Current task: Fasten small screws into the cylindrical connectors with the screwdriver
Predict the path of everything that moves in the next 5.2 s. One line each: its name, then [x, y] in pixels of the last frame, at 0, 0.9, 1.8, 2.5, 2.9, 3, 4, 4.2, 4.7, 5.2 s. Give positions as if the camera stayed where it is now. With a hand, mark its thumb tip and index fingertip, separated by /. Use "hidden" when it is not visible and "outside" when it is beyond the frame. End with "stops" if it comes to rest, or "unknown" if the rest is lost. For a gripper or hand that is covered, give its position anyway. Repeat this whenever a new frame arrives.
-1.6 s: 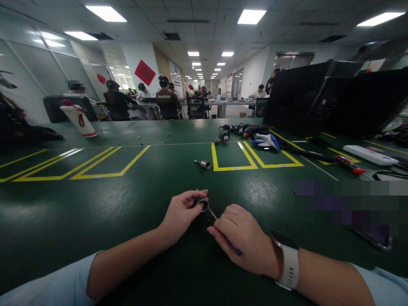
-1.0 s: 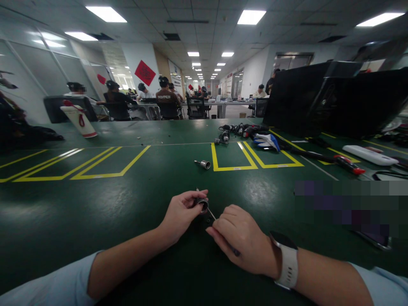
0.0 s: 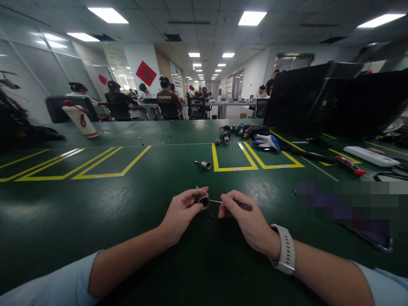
purple-handled screwdriver: [231, 205] [230, 215] [231, 210] [228, 212] [230, 206] [230, 207] [225, 223] [228, 219] [235, 205] [236, 205]
right hand: [224, 198]/[221, 210] [219, 212]/[221, 222] [219, 207]/[221, 221] [217, 210]/[218, 221] [221, 204]/[216, 210] [221, 204]/[217, 211] [213, 225]/[215, 231] [218, 216]/[221, 228] [226, 192]/[229, 212] [226, 192]/[231, 213]

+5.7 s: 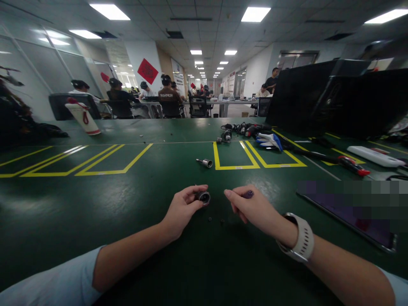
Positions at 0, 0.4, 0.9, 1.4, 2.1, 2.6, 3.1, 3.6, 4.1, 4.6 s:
purple-handled screwdriver: [239, 204] [238, 203] [231, 213] [229, 219] [240, 208] [232, 211] [232, 213] [235, 208] [230, 217] [228, 225]
small dark screw: [222, 223] [211, 206] hidden hidden hidden hidden hidden hidden hidden hidden
small dark screw: [210, 219] [210, 219] [210, 219] [210, 219] [210, 219] [211, 221] [210, 229] hidden hidden hidden
left hand: [206, 202]/[207, 187] [203, 195]/[205, 184] [206, 199]/[208, 186] [204, 198]/[208, 187] [204, 200]/[207, 185] [206, 196]/[206, 183] [205, 195]/[205, 183] [207, 198]/[205, 189] [205, 199]/[205, 196] [205, 201]/[205, 198]
right hand: [225, 192]/[234, 214] [231, 192]/[233, 212] [221, 212]/[224, 223] [217, 218]/[221, 227] [229, 195]/[233, 218] [222, 198]/[229, 220] [225, 196]/[232, 218] [226, 203]/[228, 220] [218, 215]/[222, 227] [214, 227]/[220, 236]

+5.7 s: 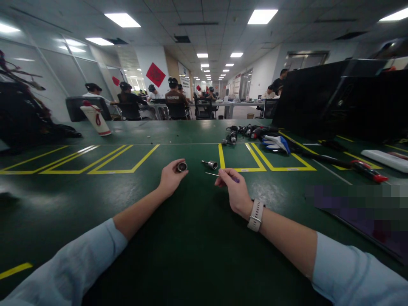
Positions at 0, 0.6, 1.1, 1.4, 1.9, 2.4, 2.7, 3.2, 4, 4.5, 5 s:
purple-handled screwdriver: [224, 177] [214, 188] [216, 198] [220, 192] [219, 198] [219, 193] [219, 194] [219, 193] [215, 191] stops
cylindrical metal connector: [182, 167] [191, 186] [195, 190] [196, 195] [198, 196] [196, 195] [196, 194] [196, 193] [193, 191] stops
left hand: [189, 172]/[185, 161] [201, 190]/[197, 188] [202, 195]/[198, 194] [206, 200]/[202, 199] [206, 201]/[203, 200] [207, 201]/[202, 199] [206, 199]/[201, 198] [205, 197]/[200, 197] stops
right hand: [221, 171]/[219, 177] [214, 184]/[208, 194] [208, 195]/[208, 208] [216, 182]/[212, 197] [213, 188]/[212, 204] [220, 181]/[215, 194] [218, 182]/[213, 197] [218, 183]/[211, 196] [218, 181]/[211, 192] stops

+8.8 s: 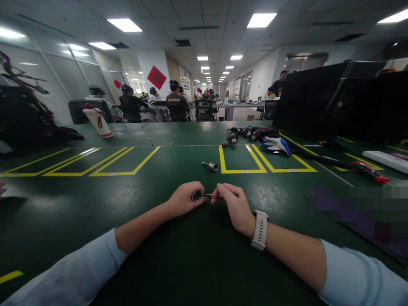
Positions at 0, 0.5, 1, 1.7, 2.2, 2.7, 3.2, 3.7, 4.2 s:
purple-handled screwdriver: [219, 196] [216, 194] [214, 194] [213, 194] [220, 197] [215, 192] [215, 193] [217, 192] [222, 184]
left hand: [206, 199]/[201, 198] [205, 196]/[199, 196] [204, 195]/[199, 196] [204, 195]/[200, 194] [206, 199]/[201, 198] [205, 195]/[199, 194] [205, 193]/[198, 193] [207, 196]/[198, 194] [209, 202]/[204, 190]
right hand: [218, 184]/[213, 198] [219, 182]/[213, 193] [219, 183]/[211, 193] [218, 183]/[210, 193] [217, 185]/[213, 199] [221, 182]/[214, 192] [219, 183]/[212, 192] [222, 180]/[217, 190] [215, 185]/[211, 186]

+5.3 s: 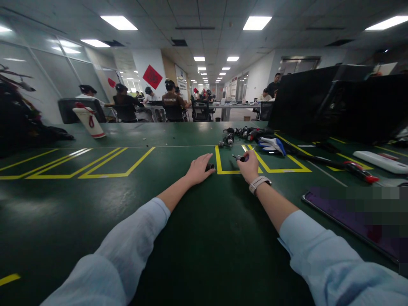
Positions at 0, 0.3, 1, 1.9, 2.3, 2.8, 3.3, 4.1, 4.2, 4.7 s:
purple-handled screwdriver: [241, 159] [243, 160] [237, 166] [239, 204] [234, 214] [231, 220] [233, 210] [229, 227] [228, 228] [239, 221]
cylindrical metal connector: [244, 159] [237, 162] [235, 165] stops
cylindrical metal connector: [209, 167] [210, 170] hidden [198, 210] [201, 213] [199, 204] [200, 207] [198, 213] [198, 214] [197, 219]
left hand: [214, 170]/[213, 156] [216, 175]/[215, 169] [224, 249]/[224, 233] [201, 219]/[207, 207] [204, 219]/[210, 207] [203, 212]/[206, 197] [202, 215]/[207, 197] [203, 211]/[206, 201] [203, 212]/[206, 202] [203, 217]/[207, 209]
right hand: [240, 160]/[243, 156] [240, 165]/[241, 160] [231, 168]/[229, 164] [234, 185]/[236, 203] [227, 199]/[230, 218] [221, 209]/[227, 227] [228, 207]/[222, 216] [218, 229]/[211, 234] [217, 230]/[211, 235] [226, 214]/[233, 238]

